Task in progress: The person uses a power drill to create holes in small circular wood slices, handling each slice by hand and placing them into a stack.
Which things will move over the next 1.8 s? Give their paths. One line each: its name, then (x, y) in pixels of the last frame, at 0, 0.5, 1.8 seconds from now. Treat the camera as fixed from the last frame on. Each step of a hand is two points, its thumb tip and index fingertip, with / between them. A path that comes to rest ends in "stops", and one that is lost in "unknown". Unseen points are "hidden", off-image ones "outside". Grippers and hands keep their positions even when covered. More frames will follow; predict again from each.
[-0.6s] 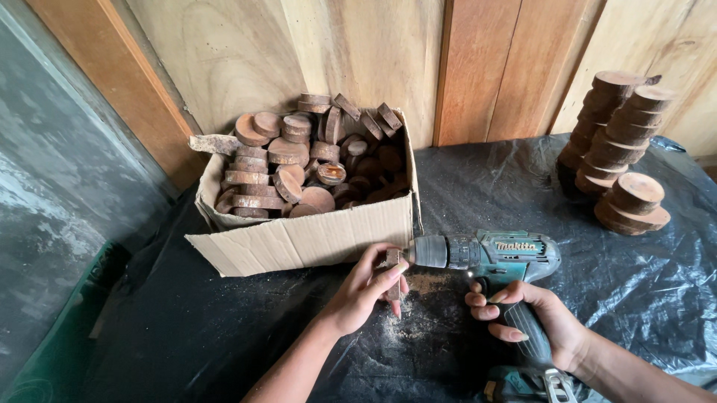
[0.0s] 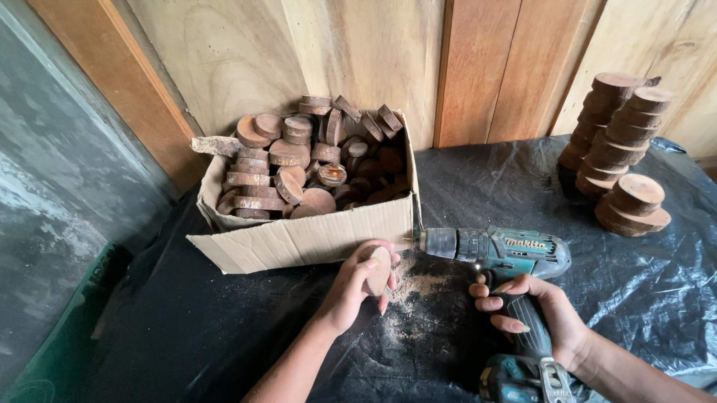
teal Makita cordless drill: (515, 266) (504, 268) (497, 269)
left hand: (377, 262)/(395, 255) (384, 257)/(398, 275) (402, 280)/(385, 249)
right hand: (506, 292)/(487, 286) (495, 287)/(475, 288) (491, 284)/(483, 275)

